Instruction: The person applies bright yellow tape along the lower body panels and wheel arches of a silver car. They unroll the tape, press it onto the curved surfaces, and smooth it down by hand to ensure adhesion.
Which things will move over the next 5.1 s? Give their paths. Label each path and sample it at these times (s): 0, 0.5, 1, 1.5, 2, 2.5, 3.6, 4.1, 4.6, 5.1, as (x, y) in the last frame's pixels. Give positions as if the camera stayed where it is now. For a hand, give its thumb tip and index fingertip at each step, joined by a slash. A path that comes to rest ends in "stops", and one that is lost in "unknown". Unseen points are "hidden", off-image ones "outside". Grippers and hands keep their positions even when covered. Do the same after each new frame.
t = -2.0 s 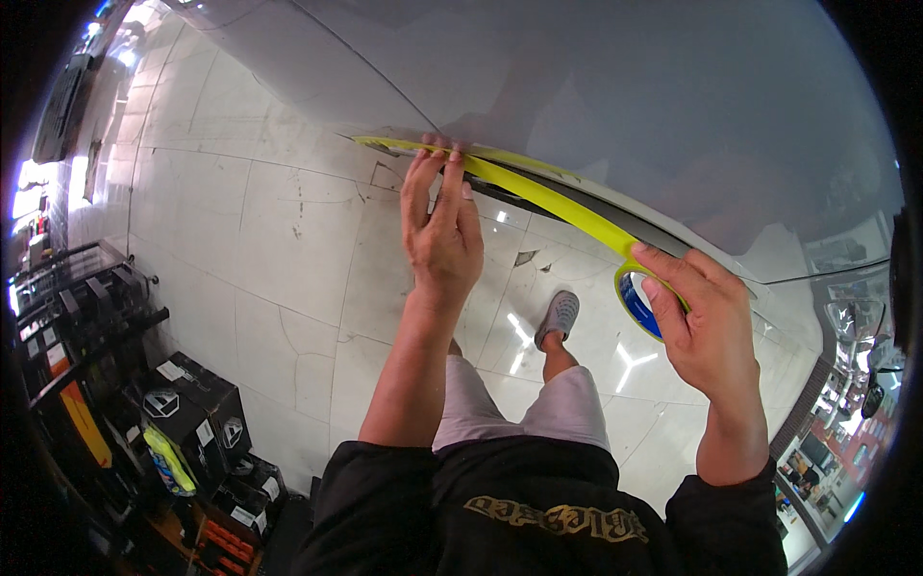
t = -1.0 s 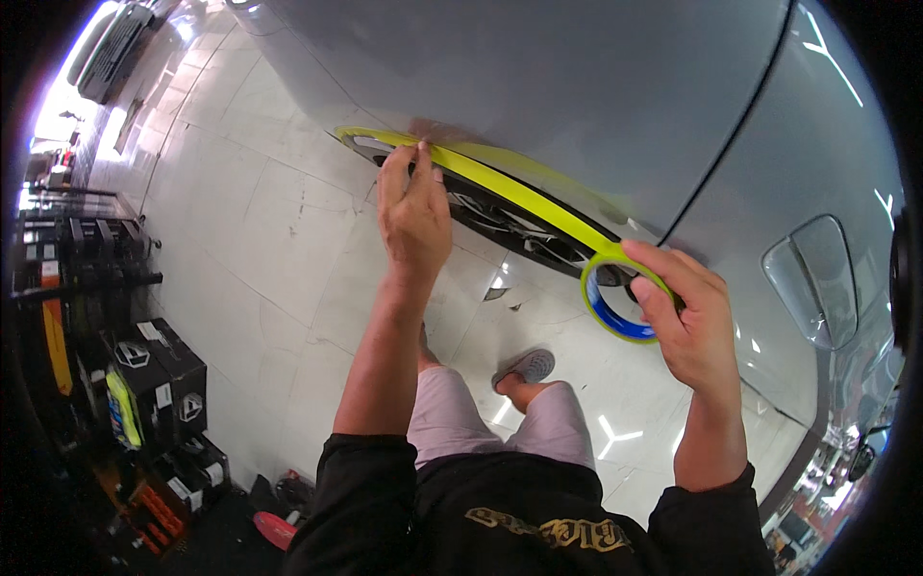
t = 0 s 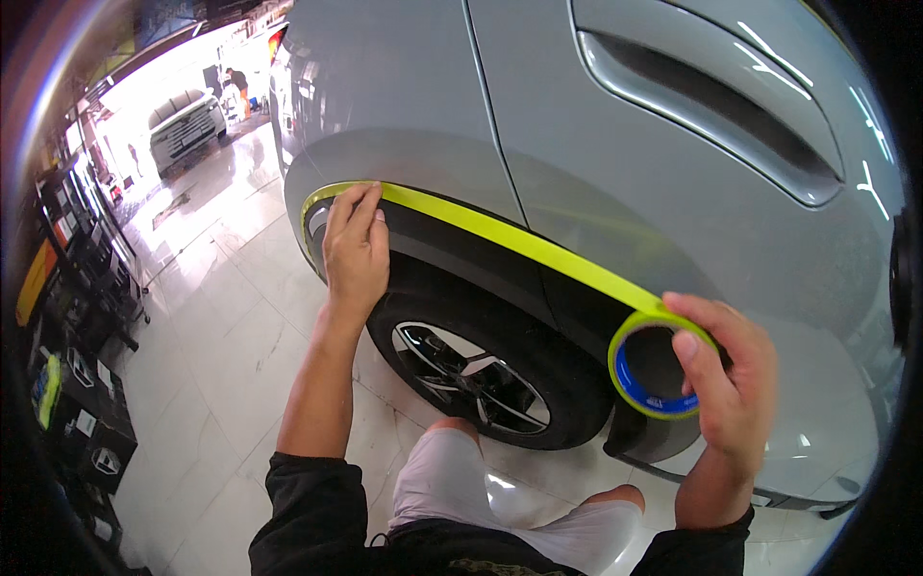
yellow tape roll with blue core: (660, 364) (671, 364) (691, 373) (692, 375) (669, 400) (673, 463) (856, 335) (863, 346) (816, 264) (628, 468)
silver rear car door: (750, 230) (750, 230) (750, 230) (750, 230) (750, 230) (750, 230) (723, 261) (713, 261) (738, 243) (743, 272)
left hand: (374, 213)/(378, 185) (451, 238)/(460, 207) (489, 257)/(505, 221) (511, 278)/(538, 245) (501, 273)/(535, 244) (509, 288)/(523, 255) (526, 279)/(534, 256) (457, 263)/(449, 217) (315, 221)/(304, 203) (272, 265)/(258, 258)
right hand: (679, 339)/(673, 304) (683, 331)/(678, 305) (705, 344)/(702, 321) (709, 347)/(708, 323) (683, 374)/(680, 349) (710, 429)/(689, 346) (882, 183)/(790, 79) (882, 200)/(801, 107) (830, 169)/(779, 127) (671, 449)/(688, 374)

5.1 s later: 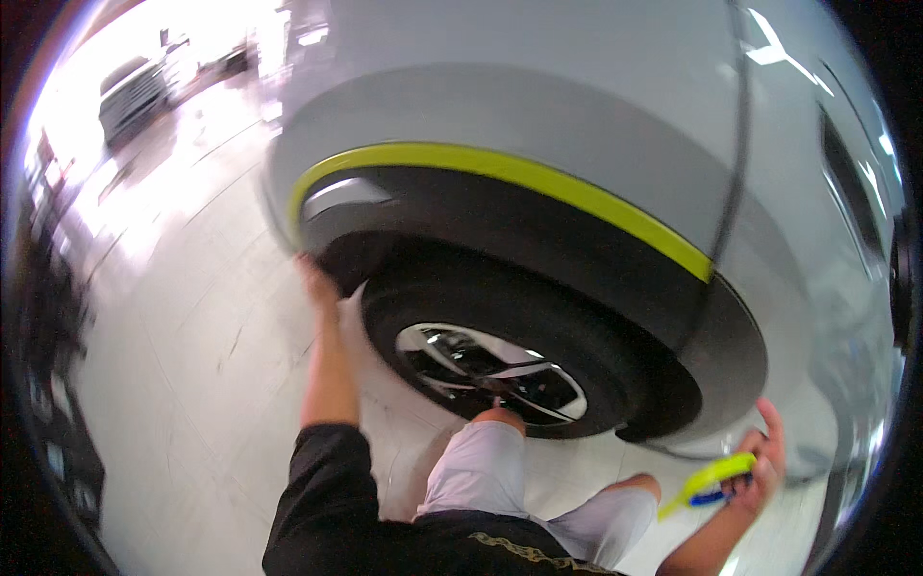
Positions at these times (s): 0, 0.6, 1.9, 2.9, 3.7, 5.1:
yellow tape roll with blue core: (718, 480) (745, 509) (759, 395) (768, 399) (761, 402) (761, 444)
left hand: (312, 261)/(296, 251) (713, 431)/(717, 441) (681, 279)/(671, 267) (693, 290)/(693, 281) (714, 354)/(745, 342) (722, 388)/(756, 381)
right hand: (762, 460)/(762, 398) (729, 538)/(755, 505) (771, 391)/(766, 377) (783, 378)/(774, 363) (771, 393)/(767, 374) (774, 428)/(770, 417)

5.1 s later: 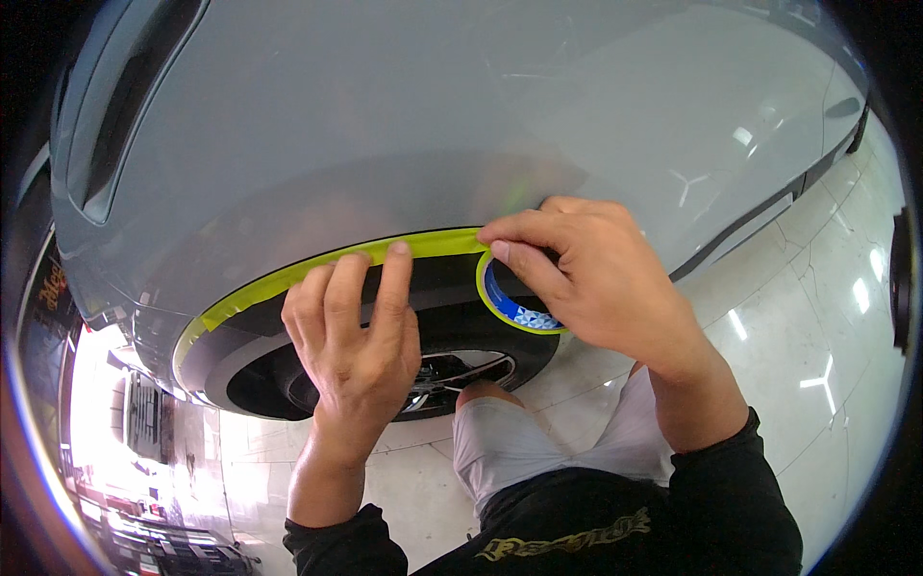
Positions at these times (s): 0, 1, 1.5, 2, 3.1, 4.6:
yellow tape roll with blue core: (522, 288) (611, 289) (604, 291) (592, 296) (614, 302) (625, 315)
left hand: (385, 301)/(398, 253) (444, 282)/(470, 235) (485, 283)/(517, 239) (522, 274)/(551, 241) (538, 281)/(571, 250) (593, 294)/(609, 275)
right hand: (512, 252)/(501, 237) (610, 251)/(592, 243) (606, 252)/(587, 243) (590, 259)/(581, 245) (619, 270)/(599, 262) (628, 293)/(617, 281)

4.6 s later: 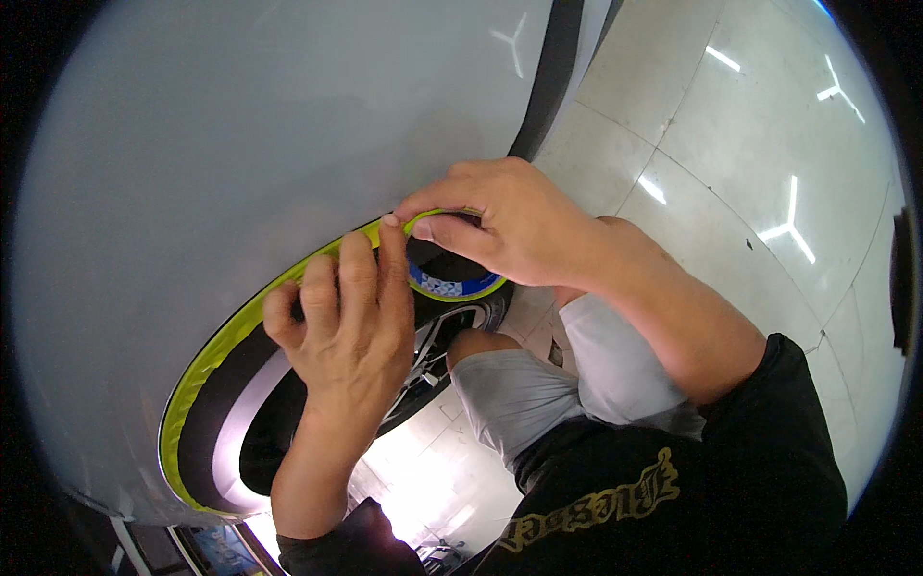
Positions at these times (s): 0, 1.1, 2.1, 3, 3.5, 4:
yellow tape roll with blue core: (454, 256) (481, 239) (524, 222) (521, 233) (619, 183) (761, 251)
left hand: (380, 275)/(377, 233) (407, 264)/(411, 220) (464, 243)/(467, 199) (471, 242)/(475, 194) (484, 242)/(490, 189) (247, 459)/(207, 481)
right hand: (426, 230)/(410, 215) (472, 222)/(441, 205) (504, 201)/(484, 192) (503, 200)/(484, 204) (606, 158)/(601, 158) (743, 226)/(745, 235)

